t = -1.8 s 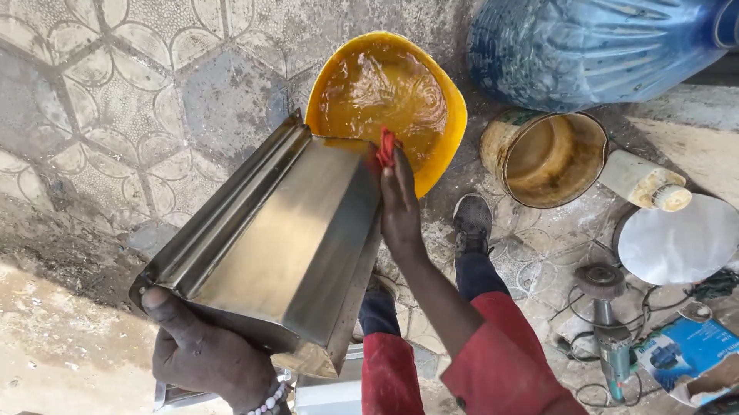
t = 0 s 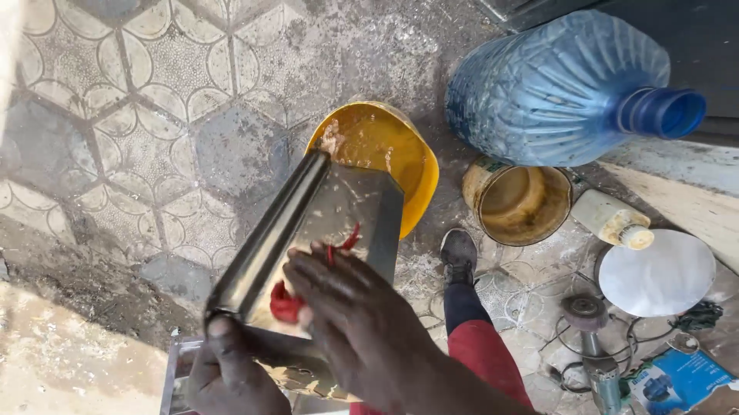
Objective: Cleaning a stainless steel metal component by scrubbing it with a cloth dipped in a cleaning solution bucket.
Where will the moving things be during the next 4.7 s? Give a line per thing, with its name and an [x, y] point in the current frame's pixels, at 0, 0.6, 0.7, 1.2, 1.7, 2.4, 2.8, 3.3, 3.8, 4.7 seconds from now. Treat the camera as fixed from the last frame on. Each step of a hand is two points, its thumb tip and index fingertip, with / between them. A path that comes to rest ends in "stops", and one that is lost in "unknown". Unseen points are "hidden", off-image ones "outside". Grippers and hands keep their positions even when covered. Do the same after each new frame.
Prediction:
stainless steel trough: [318, 259] [358, 291] [361, 291] [348, 299] [352, 287] [340, 271] [352, 268] [366, 217] [368, 212] [369, 223]
red cloth: [289, 300] [366, 198] [378, 170] [362, 199] [363, 183] [398, 175] [417, 170] [335, 284] [347, 294] [363, 247]
left hand: [237, 322]/[262, 339] [300, 325]/[298, 353] [309, 330]/[302, 366] [302, 325]/[293, 348] [295, 328]/[291, 345] [274, 368]/[267, 354] [295, 314]/[256, 360] [319, 272]/[328, 295] [322, 265]/[339, 285] [331, 298]/[321, 342]
right hand: [305, 317]/[286, 274] [344, 195]/[360, 188] [363, 164]/[382, 165] [345, 200]/[351, 200] [355, 184]/[357, 177] [400, 117]/[408, 150] [416, 165]/[418, 147] [346, 310]/[327, 306] [339, 300]/[339, 277] [374, 260]/[362, 246]

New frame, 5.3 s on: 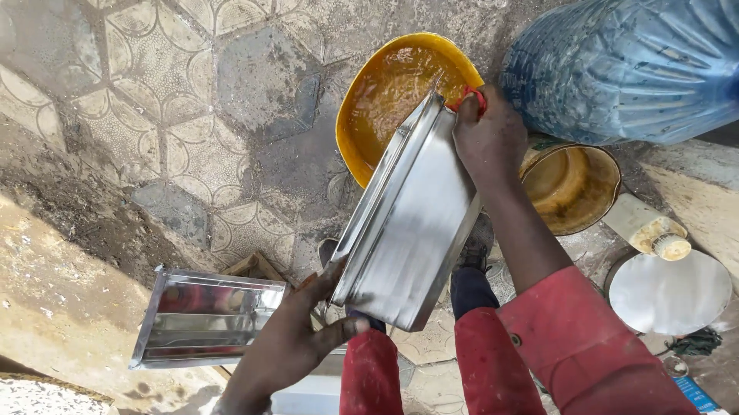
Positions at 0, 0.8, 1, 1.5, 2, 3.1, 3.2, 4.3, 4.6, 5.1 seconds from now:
stainless steel trough: [406, 217] [334, 241] [338, 240] [351, 233] [357, 232] [353, 204] [356, 214] [389, 170] [362, 187] [347, 192]
red cloth: [471, 100] [400, 134] [380, 139] [368, 162] [403, 132] [397, 160] [395, 162] [390, 188] [385, 163] [367, 130]
left hand: [365, 323]/[350, 268] [289, 289]/[273, 265] [298, 280]/[293, 267] [320, 260]/[311, 246] [321, 273]/[307, 263] [312, 251]/[303, 242] [317, 252]/[308, 245] [347, 230]/[348, 242] [329, 241]/[330, 241] [325, 181]/[324, 218]
right hand: [471, 101]/[471, 111] [402, 119]/[402, 116] [391, 141]/[389, 133] [379, 180]/[365, 149] [401, 173]/[391, 136] [431, 184]/[404, 153] [431, 173]/[404, 147] [379, 246]/[367, 192] [338, 242]/[369, 156] [368, 161]/[365, 131]

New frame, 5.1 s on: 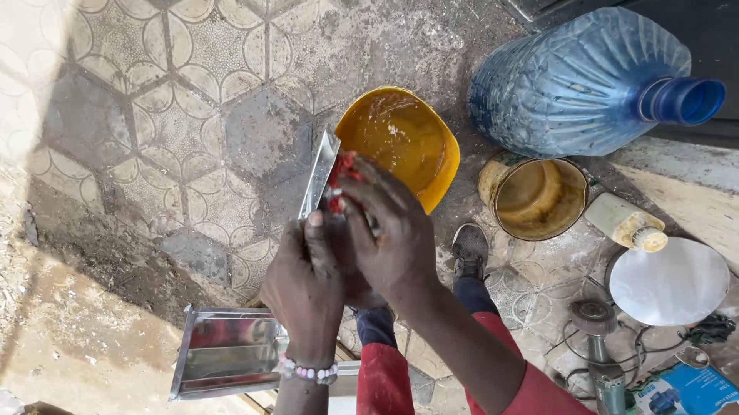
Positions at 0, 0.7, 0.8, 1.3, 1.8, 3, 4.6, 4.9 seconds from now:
stainless steel trough: [335, 225] [338, 263] [336, 276] [326, 279] [351, 272] [343, 278] [362, 257] [349, 255]
red cloth: [341, 179] [345, 187] [367, 158] [380, 157] [375, 180] [361, 192] hidden hidden
left hand: [315, 219]/[320, 247] [269, 310]/[273, 309] [257, 324]/[264, 321] [258, 315]/[268, 333] [289, 299]/[286, 302] [279, 313]/[281, 318] [273, 334]/[285, 327] [262, 330]/[267, 296]
right hand: [345, 201]/[340, 180] [358, 190]/[347, 175] [379, 157]/[371, 148] [384, 150]/[378, 153] [373, 192]/[366, 183] [362, 187]/[358, 180] [387, 141]/[377, 153] [391, 125]/[386, 154]

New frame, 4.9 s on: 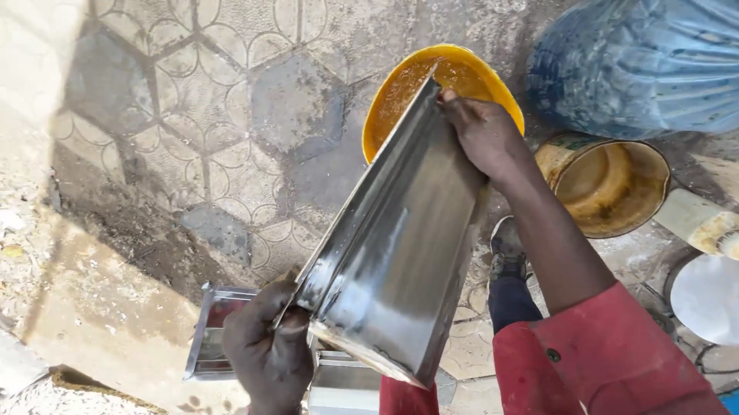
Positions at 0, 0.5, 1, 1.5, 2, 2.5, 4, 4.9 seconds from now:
stainless steel trough: [387, 242] [412, 296] [394, 272] [408, 292] [411, 297] [414, 290] [351, 244] [367, 204]
red cloth: hidden [478, 170] [416, 251] [436, 202] [441, 170] [464, 148] [452, 130] [399, 168]
left hand: [289, 322]/[294, 282] [361, 307]/[344, 323] [361, 266]/[346, 301] [349, 309]/[329, 352] [330, 323]/[325, 364] [296, 381]/[307, 337] [295, 313]/[298, 302] [326, 260]/[323, 266]
right hand: [442, 96]/[431, 131] [483, 183]/[474, 171] [406, 258]/[403, 230] [425, 203]/[429, 193] [441, 178]/[450, 145] [458, 134]/[453, 120] [447, 128]/[453, 130] [398, 197]/[403, 146]

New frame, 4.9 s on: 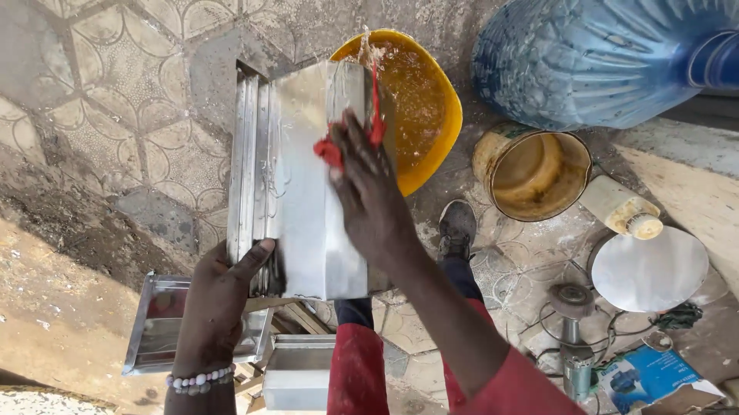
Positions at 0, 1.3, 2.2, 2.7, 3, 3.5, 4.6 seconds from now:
stainless steel trough: [312, 184] [333, 231] [338, 228] [347, 242] [309, 243] [301, 253] [313, 201]
red cloth: [341, 148] [340, 133] [346, 138] [393, 143] [410, 130] [351, 141] hidden
left hand: [270, 241]/[268, 247] [309, 261]/[307, 263] [319, 271]/[318, 265] [300, 316]/[297, 301] [276, 319]/[269, 307] [279, 305]/[271, 294] [317, 271]/[337, 238]
right hand: [340, 176]/[344, 125] [343, 158]/[333, 122] [351, 155]/[343, 142] [387, 130]/[385, 135] [409, 111]/[411, 116] [360, 132]/[355, 125] [409, 176]/[405, 150]

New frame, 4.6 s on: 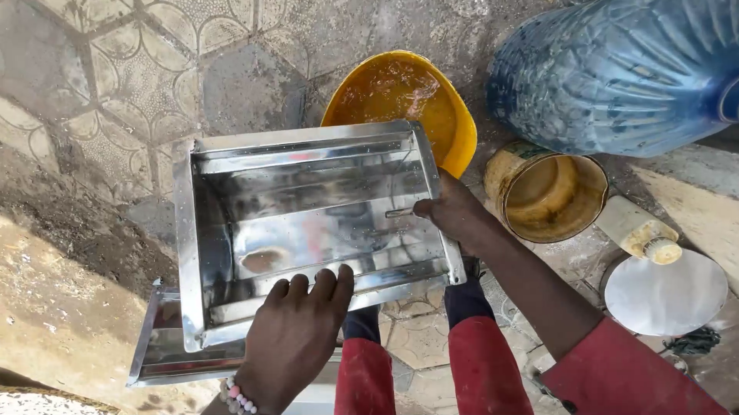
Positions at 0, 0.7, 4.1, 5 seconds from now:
stainless steel trough: [318, 231] [266, 243] outside outside
red cloth: hidden [450, 174] [454, 165] [239, 241]
stainless steel trough: [173, 340] [173, 340] [140, 378] [128, 302]
left hand: [319, 303]/[340, 270] [248, 309]/[217, 258] [164, 343]/[169, 346] [191, 307]/[182, 323]
right hand: [415, 207]/[412, 178] [434, 179]/[438, 167] [456, 151]/[461, 154] [204, 229]/[217, 235]

